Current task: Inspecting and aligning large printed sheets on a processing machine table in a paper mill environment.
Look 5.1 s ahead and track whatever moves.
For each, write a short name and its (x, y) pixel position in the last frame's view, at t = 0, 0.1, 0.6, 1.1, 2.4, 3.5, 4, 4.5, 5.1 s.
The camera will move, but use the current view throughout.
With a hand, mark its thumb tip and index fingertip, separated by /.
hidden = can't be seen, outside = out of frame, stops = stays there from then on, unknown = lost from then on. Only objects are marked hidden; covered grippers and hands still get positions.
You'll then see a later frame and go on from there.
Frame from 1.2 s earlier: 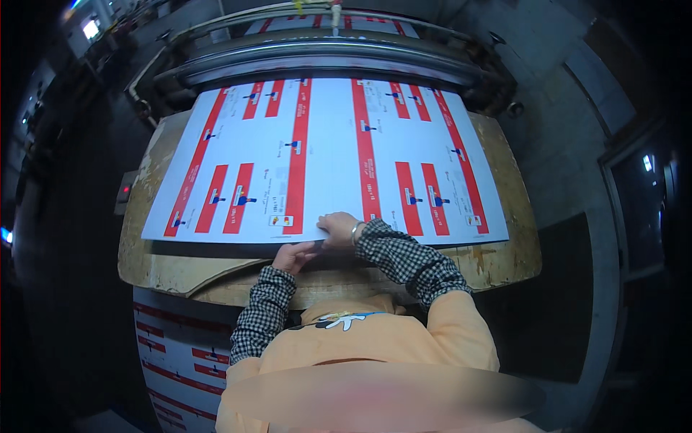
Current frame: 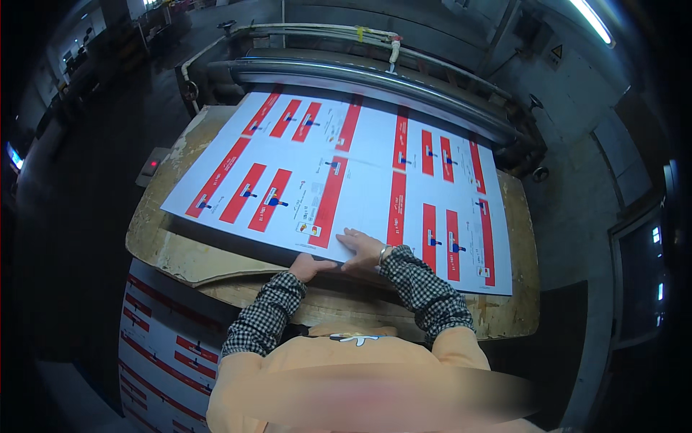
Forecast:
large red and white printed sheet: (368, 189) (368, 175) (367, 167) (369, 165) (364, 169) (364, 167) (371, 143) (377, 115) (377, 115)
large red and white printed sheet: hidden hidden hidden hidden hidden hidden (348, 243) (370, 167) (373, 154)
left hand: (334, 265)/(332, 252) (333, 265)/(332, 253) (331, 262)/(327, 257) (327, 260)/(327, 259) (323, 267)/(318, 262) (326, 266)/(323, 265) (329, 260)/(327, 251) (323, 260)/(322, 256) (323, 253)/(323, 244)
right hand: (343, 268)/(340, 235) (343, 263)/(340, 237) (345, 253)/(351, 252) (349, 235)/(348, 234) (344, 249)/(347, 245) (351, 239)/(348, 231) (347, 228)/(352, 215) (350, 238)/(347, 234) (348, 234)/(348, 228)

